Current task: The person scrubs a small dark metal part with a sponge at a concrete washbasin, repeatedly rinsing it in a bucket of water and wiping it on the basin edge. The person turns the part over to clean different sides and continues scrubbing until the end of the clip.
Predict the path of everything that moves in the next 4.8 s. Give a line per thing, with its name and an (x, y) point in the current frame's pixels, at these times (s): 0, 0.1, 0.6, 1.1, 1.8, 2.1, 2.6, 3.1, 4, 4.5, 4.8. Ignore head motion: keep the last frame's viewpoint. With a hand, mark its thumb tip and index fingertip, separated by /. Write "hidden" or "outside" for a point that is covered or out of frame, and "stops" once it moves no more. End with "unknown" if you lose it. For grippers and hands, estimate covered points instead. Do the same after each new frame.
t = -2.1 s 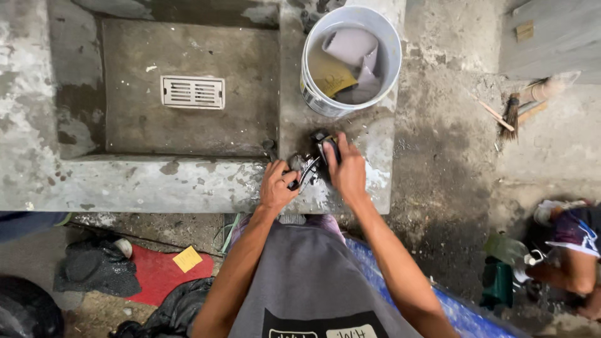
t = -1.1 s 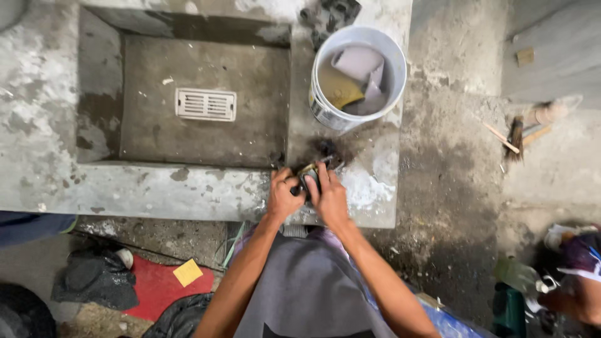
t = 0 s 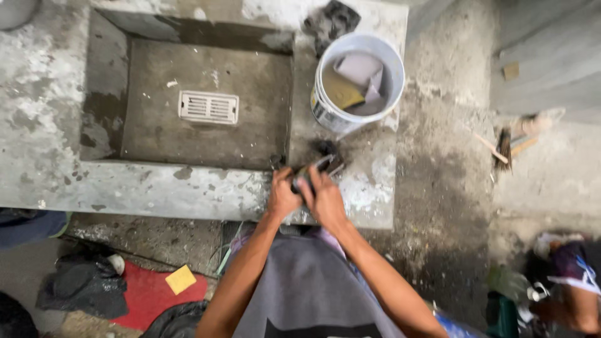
dark curved metal bracket: (310, 170) (308, 174) (309, 174) (314, 176) (311, 159) (269, 113) (272, 95) (268, 96) (270, 84) (273, 94) (271, 90)
folded black and yellow sanding sheet: (304, 180) (319, 173) (316, 179) (346, 163) (349, 78) (355, 68) (346, 68) (364, 73) (359, 94) (293, 82) (358, 96)
left hand: (304, 184)/(303, 173) (306, 188)/(301, 185) (307, 190)/(303, 185) (308, 192)/(302, 189) (303, 165)/(297, 165) (268, 110)/(263, 111) (267, 80)/(267, 73) (270, 82)/(271, 87) (264, 72)/(265, 72) (270, 74)/(273, 73) (261, 73)/(265, 76)
right hand: (310, 174)/(319, 161) (314, 172)/(321, 163) (318, 174)/(325, 162) (343, 160)/(351, 152) (340, 84)/(351, 78) (337, 42)/(333, 55) (331, 40)/(328, 52) (350, 46)/(342, 58) (354, 74)/(349, 74) (289, 43)/(295, 55) (360, 75)/(362, 81)

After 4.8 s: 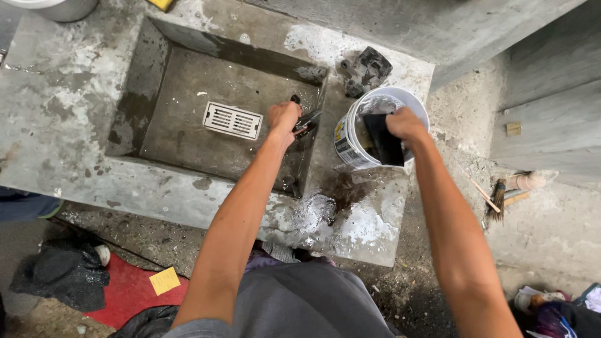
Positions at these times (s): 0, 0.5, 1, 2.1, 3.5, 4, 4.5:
dark curved metal bracket: (304, 121) (303, 116) (296, 123) (294, 137) (356, 195) (361, 211) (359, 216)
folded black and yellow sanding sheet: (383, 139) (350, 115) (377, 135) (379, 138) (415, 135) (405, 146) (397, 165)
left hand: (298, 104)/(301, 107) (276, 107)/(278, 106) (271, 112)/(275, 108) (278, 119)/(283, 115) (303, 192)/(320, 185) (310, 207)/(326, 203) (311, 234)/(328, 225)
right hand: (388, 120)/(389, 125) (358, 81)/(357, 86) (392, 125)/(390, 132) (397, 121)/(393, 120) (439, 115)/(406, 107) (405, 126)/(402, 125) (387, 143)/(395, 136)

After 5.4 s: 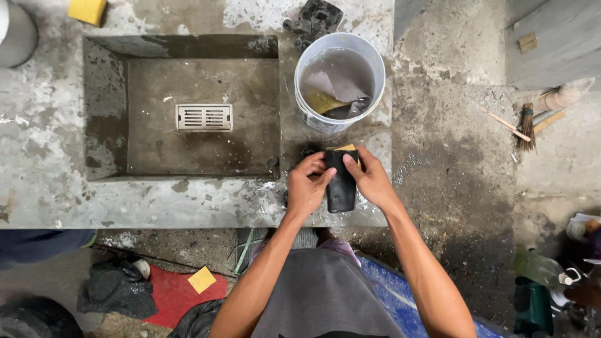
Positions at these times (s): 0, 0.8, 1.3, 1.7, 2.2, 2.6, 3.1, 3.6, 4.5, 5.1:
dark curved metal bracket: (311, 160) (311, 160) (325, 154) (320, 129) (325, 133) (324, 142) (328, 140) (333, 152) (344, 157) (339, 156)
folded black and yellow sanding sheet: (341, 178) (358, 196) (335, 180) (330, 160) (328, 177) (325, 165) (324, 174) (325, 163) (326, 167) (322, 154)
left hand: (335, 170)/(328, 154) (358, 185)/(354, 185) (320, 167)/(316, 157) (321, 154)/(312, 136) (320, 156)/(311, 140) (319, 170)/(305, 154) stops
right hand: (345, 159)/(343, 153) (367, 183)/(366, 175) (334, 161)/(346, 162) (326, 154)/(340, 157) (324, 167)/(339, 170) (323, 155)/(337, 160) (321, 160)/(335, 163) (321, 161)/(333, 167) (323, 158)/(335, 161) (319, 151)/(330, 157)

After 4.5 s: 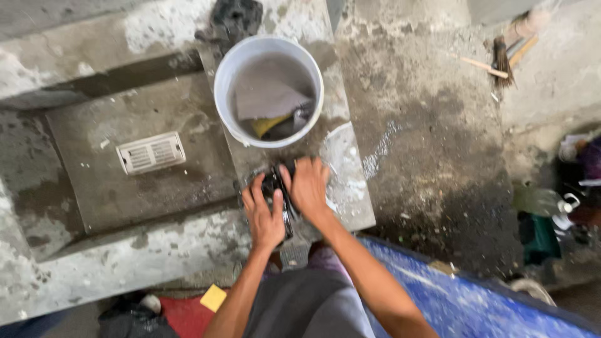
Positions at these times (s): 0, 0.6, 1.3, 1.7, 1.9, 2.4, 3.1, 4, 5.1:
dark curved metal bracket: (276, 197) (272, 196) (273, 198) (272, 195) (272, 200) (273, 198) (270, 202) (272, 204) (259, 191)
folded black and yellow sanding sheet: (288, 178) (279, 165) (281, 172) (284, 175) (287, 183) (283, 174) (279, 173) (286, 196) (290, 212)
left hand: (277, 191)/(260, 175) (275, 192)/(258, 175) (275, 193)/(259, 177) (276, 193)/(259, 177) (275, 192)/(259, 176) (276, 192)/(259, 176) (270, 194)/(257, 177) (277, 197)/(258, 178) (259, 186)/(246, 168)
right hand: (282, 171)/(297, 168) (274, 164)/(289, 166) (280, 176)/(294, 178) (280, 175)/(293, 178) (279, 179)/(293, 178) (281, 173)/(294, 177) (279, 174)/(293, 178) (280, 191)/(294, 189) (280, 203)/(295, 201)

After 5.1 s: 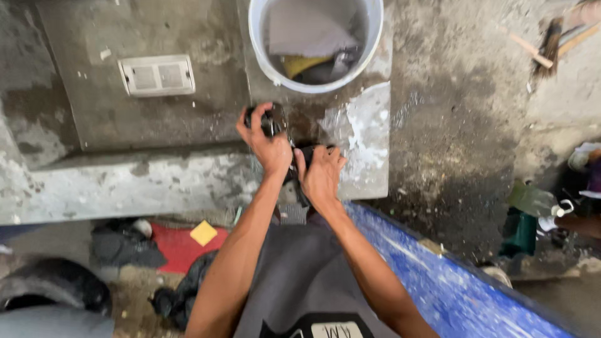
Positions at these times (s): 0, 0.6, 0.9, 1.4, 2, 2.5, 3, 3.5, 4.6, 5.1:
dark curved metal bracket: (275, 136) (277, 136) (276, 136) (279, 137) (277, 138) (278, 138) (277, 139) (276, 138) (277, 158) (277, 158)
folded black and yellow sanding sheet: (306, 165) (302, 143) (299, 141) (303, 165) (304, 168) (304, 147) (308, 162) (304, 164) (369, 193) (353, 136)
left hand: (277, 130)/(267, 106) (275, 133)/(268, 107) (275, 132)/(269, 106) (276, 138)/(267, 110) (275, 139)/(268, 110) (276, 138)/(268, 110) (275, 138)/(267, 110) (276, 136)/(266, 111) (345, 187)/(358, 169) (343, 167)/(336, 153)
right hand: (297, 153)/(313, 154) (298, 148)/(313, 152) (297, 146)/(313, 148) (291, 151)/(307, 150) (297, 152)/(311, 154) (297, 147)/(311, 150) (300, 148)/(315, 150) (294, 160)/(308, 160) (357, 157)/(346, 150) (356, 170)/(352, 159)

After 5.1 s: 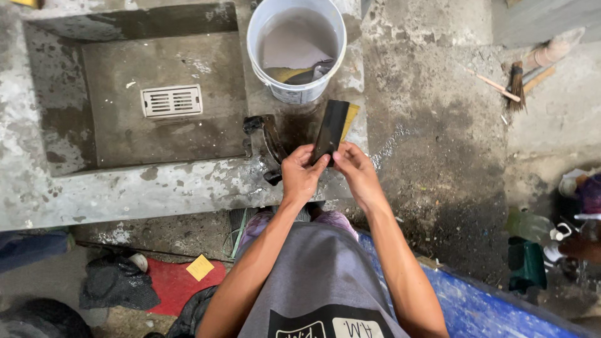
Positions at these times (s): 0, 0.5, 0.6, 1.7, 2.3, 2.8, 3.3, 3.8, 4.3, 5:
folded black and yellow sanding sheet: (334, 130) (322, 144) (305, 146) (292, 150) (281, 139) (277, 124) (309, 139) (290, 155) (287, 138) (287, 144)
left hand: (328, 158)/(322, 147) (272, 139)/(254, 120) (274, 127)/(245, 107) (273, 125)/(259, 114) (272, 124)/(256, 112) (275, 130)/(260, 118) (276, 131)/(261, 119) stops
right hand: (338, 156)/(334, 149) (328, 156)/(333, 155) (312, 155)/(320, 151) (289, 157)/(303, 156) (280, 144)/(293, 144) (281, 137)/(294, 139) (310, 149)/(321, 149) (285, 162)/(300, 157) (289, 155)/(301, 153) (292, 157)/(302, 154)

